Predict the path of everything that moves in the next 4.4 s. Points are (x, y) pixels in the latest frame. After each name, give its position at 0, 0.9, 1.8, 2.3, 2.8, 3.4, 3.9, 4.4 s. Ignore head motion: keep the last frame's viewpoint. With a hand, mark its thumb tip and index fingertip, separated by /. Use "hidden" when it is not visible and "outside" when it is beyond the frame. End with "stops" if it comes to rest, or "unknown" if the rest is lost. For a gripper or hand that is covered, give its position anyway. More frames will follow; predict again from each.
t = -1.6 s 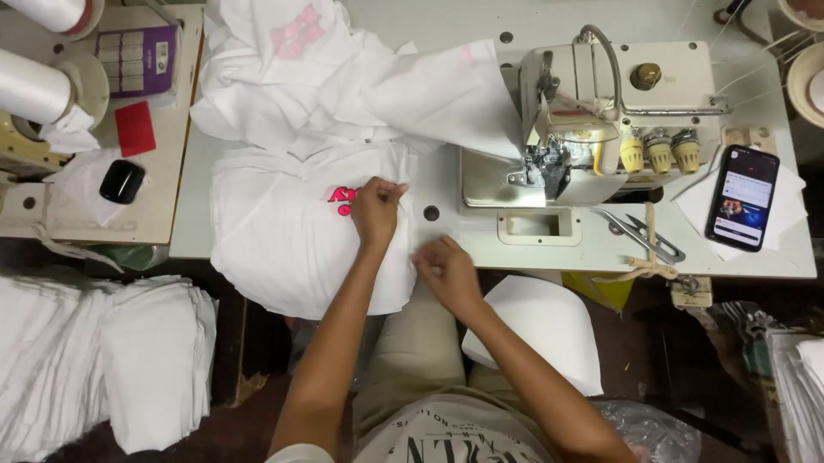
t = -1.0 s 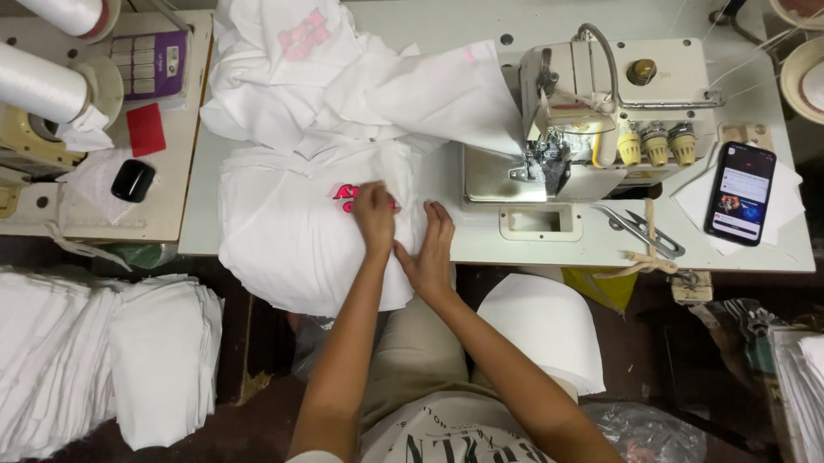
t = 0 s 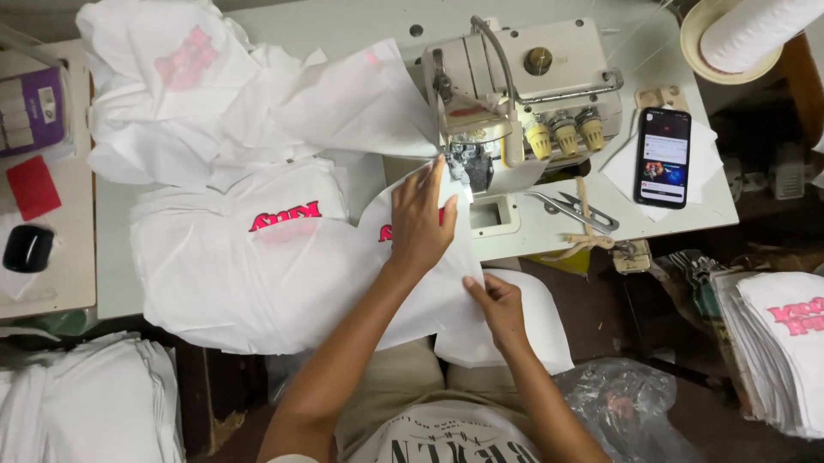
white Hello Kitty printed fabric panel: (373, 277) (357, 265) (357, 265) (357, 265) (357, 265) (357, 265) (357, 286) (376, 338)
plain white fabric panel: (521, 322) (521, 322) (509, 315) (499, 320) (431, 403) (400, 303) (384, 281) (398, 355)
left hand: (454, 195)/(442, 157) (448, 344)/(445, 333) (446, 325)/(446, 326) (493, 298)/(496, 293) (350, 334)/(352, 334) (455, 188)/(437, 165) (408, 223)/(404, 220) (271, 299)/(263, 291)
right hand: (469, 280)/(467, 281) (496, 339)/(494, 331) (487, 359)/(485, 345) (499, 350)/(508, 319) (479, 432)/(470, 423) (464, 262)/(470, 259) (459, 295)/(456, 296) (521, 362)/(516, 352)

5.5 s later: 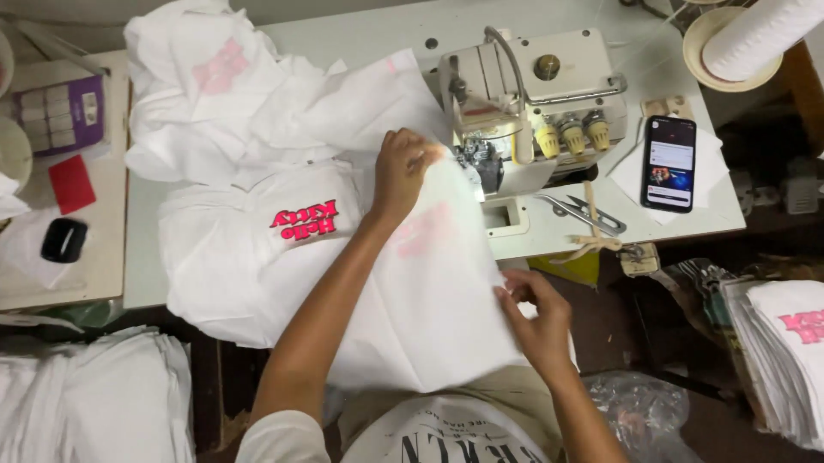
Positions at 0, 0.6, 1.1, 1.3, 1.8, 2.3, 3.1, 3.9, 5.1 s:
white Hello Kitty printed fabric panel: (399, 283) (382, 261) (398, 258) (396, 250) (406, 235) (385, 206) (362, 162) (354, 119) (354, 119)
plain white fabric panel: (418, 289) (403, 252) (413, 247) (412, 237) (415, 227) (396, 199) (374, 155) (370, 117) (370, 117)
white Hello Kitty printed fabric panel: (251, 251) (251, 251) (251, 251) (251, 251) (251, 251) (251, 251) (251, 251) (269, 261) (367, 281)
left hand: (434, 151)/(432, 153) (478, 215)/(486, 204) (479, 197)/(477, 178) (455, 188)/(459, 170) (375, 242)/(358, 219) (455, 195)/(441, 161) (388, 134)/(354, 120) (352, 221)/(348, 208) (441, 203)/(444, 190)
right hand: (499, 289)/(508, 276) (476, 242)/(479, 243) (498, 225)/(500, 223) (490, 237)/(494, 234) (471, 226)/(474, 225) (474, 262)/(473, 263) (505, 219)/(514, 250) (488, 294)/(501, 323) (459, 288)/(456, 290)

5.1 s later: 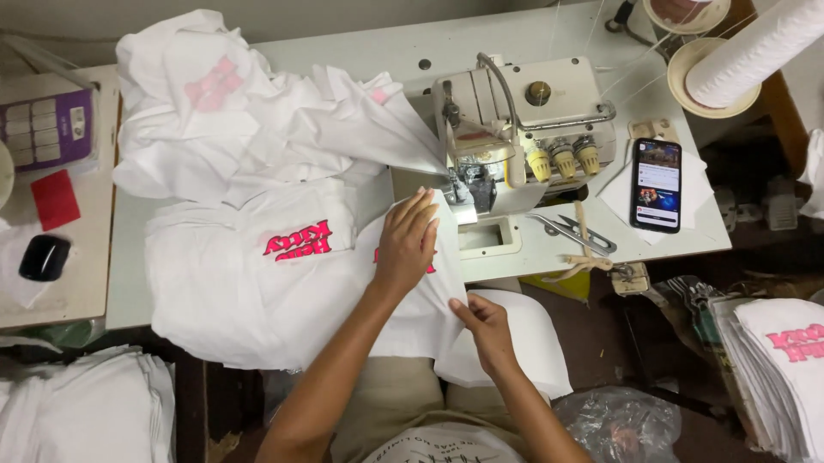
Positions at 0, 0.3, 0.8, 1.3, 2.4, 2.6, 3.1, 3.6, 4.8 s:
white Hello Kitty printed fabric panel: (360, 296) (368, 296) (359, 288) (359, 288) (359, 288) (359, 288) (363, 288) (370, 323) (402, 284)
plain white fabric panel: (515, 341) (515, 341) (515, 341) (514, 336) (420, 326) (420, 307) (405, 287) (423, 382) (417, 290)
left hand: (437, 220)/(440, 207) (462, 219)/(448, 176) (453, 378)/(453, 365) (449, 358)/(449, 354) (405, 204)/(392, 208) (462, 200)/(448, 198) (459, 215)/(449, 211) (353, 332)/(332, 328) (443, 187)/(439, 190)
right hand: (454, 304)/(451, 306) (470, 298)/(468, 300) (536, 321)/(534, 317) (491, 372)/(487, 361) (474, 373)/(468, 353) (473, 315)/(476, 309) (465, 280)/(465, 276) (522, 391)/(522, 377) (499, 305)/(508, 286)

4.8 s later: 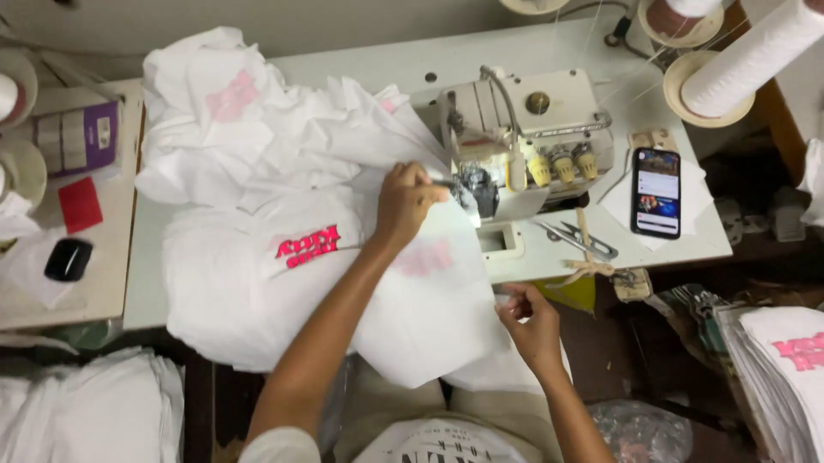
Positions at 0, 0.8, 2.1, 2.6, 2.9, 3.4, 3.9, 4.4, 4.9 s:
white Hello Kitty printed fabric panel: (406, 289) (375, 283) (375, 239) (367, 191) (375, 175) (336, 133) (359, 144) stops
plain white fabric panel: (418, 293) (397, 270) (389, 231) (380, 183) (387, 167) (346, 129) (365, 132) stops
white Hello Kitty printed fabric panel: (257, 270) (257, 270) (257, 270) (257, 270) (257, 270) (257, 270) (258, 288) stops
left hand: (444, 194)/(440, 197) (452, 235)/(454, 217) (452, 226)/(440, 191) (437, 154)/(419, 121) (397, 132)/(377, 105) (275, 113)/(265, 95) (334, 221)/(332, 225) (233, 306)/(242, 319) (314, 200)/(311, 204)
right hand: (499, 309)/(508, 290) (473, 262)/(471, 261) (465, 290)/(465, 290) (471, 223)/(473, 241) (476, 229)/(487, 254) (497, 294)/(502, 315) (429, 299)/(438, 318) (365, 299)/(365, 298) (384, 308)/(382, 306)

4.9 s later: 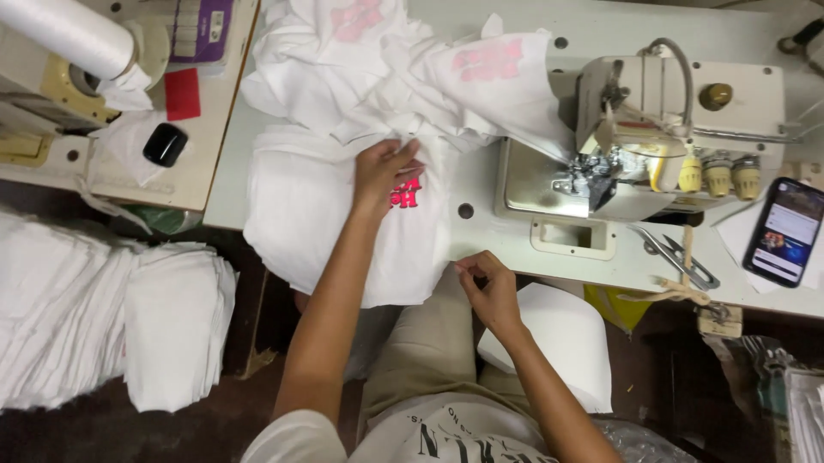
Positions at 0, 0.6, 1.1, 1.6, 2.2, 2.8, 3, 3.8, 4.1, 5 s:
white Hello Kitty printed fabric panel: (354, 219) (349, 248) (471, 275) (460, 246) (444, 247) (444, 247) (444, 247) (444, 247) (460, 259) (471, 275)
plain white fabric panel: (551, 345) (551, 345) (551, 345) (551, 345) (551, 345) (570, 341) (599, 346) (522, 282) (506, 274) (509, 290)
left hand: (416, 143)/(408, 147) (306, 192)/(306, 190) (565, 188)/(570, 171) (562, 197)/(572, 162) (507, 368)/(506, 356) (540, 315)/(545, 313) (551, 304)/(551, 302) (579, 209)/(566, 184) (570, 207)/(558, 198) (546, 220)/(542, 208)
right hand: (459, 271)/(458, 269) (390, 271)/(385, 265) (554, 251)/(535, 241) (554, 253)/(551, 253) (604, 344)/(599, 335) (550, 369)/(557, 351) (659, 370)/(657, 358) (570, 276)/(577, 270) (561, 266)/(564, 268) (576, 320)/(578, 313)

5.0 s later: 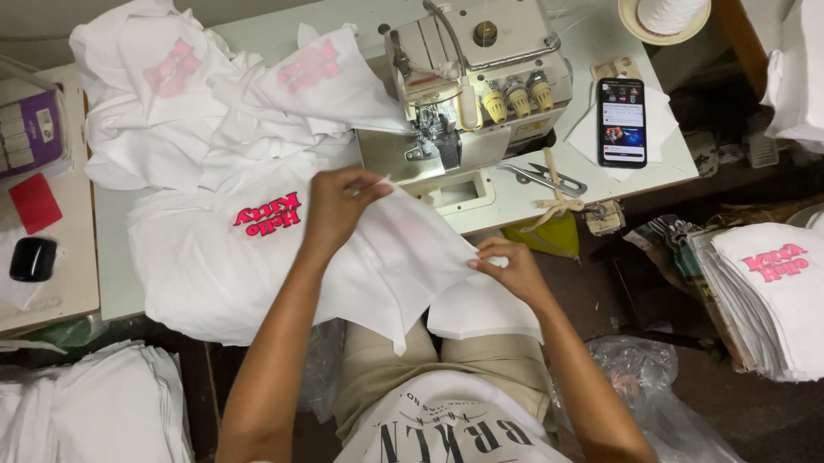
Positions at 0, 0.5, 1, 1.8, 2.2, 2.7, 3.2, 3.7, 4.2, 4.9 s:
white Hello Kitty printed fabric panel: (367, 264) (370, 278) (363, 294) (359, 236) (373, 218) (343, 204) (340, 188) (343, 143) (322, 131) (309, 100)
plain white fabric panel: (393, 264) (381, 287) (333, 303) (377, 216) (385, 206) (360, 195) (351, 179) (353, 134) (332, 123) (322, 93)
left hand: (392, 189)/(386, 181) (275, 254)/(265, 247) (192, 266)/(186, 265) (435, 172)/(430, 150) (386, 133)/(381, 121) (323, 172)/(304, 144) (410, 143)/(393, 112) (357, 90)/(331, 65) (304, 138)/(311, 177) (299, 162)/(302, 164)
right hand: (472, 266)/(472, 259) (507, 278)/(511, 272) (508, 339)/(527, 329) (455, 194)/(454, 194) (432, 205)/(433, 206) (432, 219)/(434, 219) (439, 208)/(437, 216) (438, 174)/(445, 200) (497, 235)/(497, 259) (392, 256)/(404, 272)

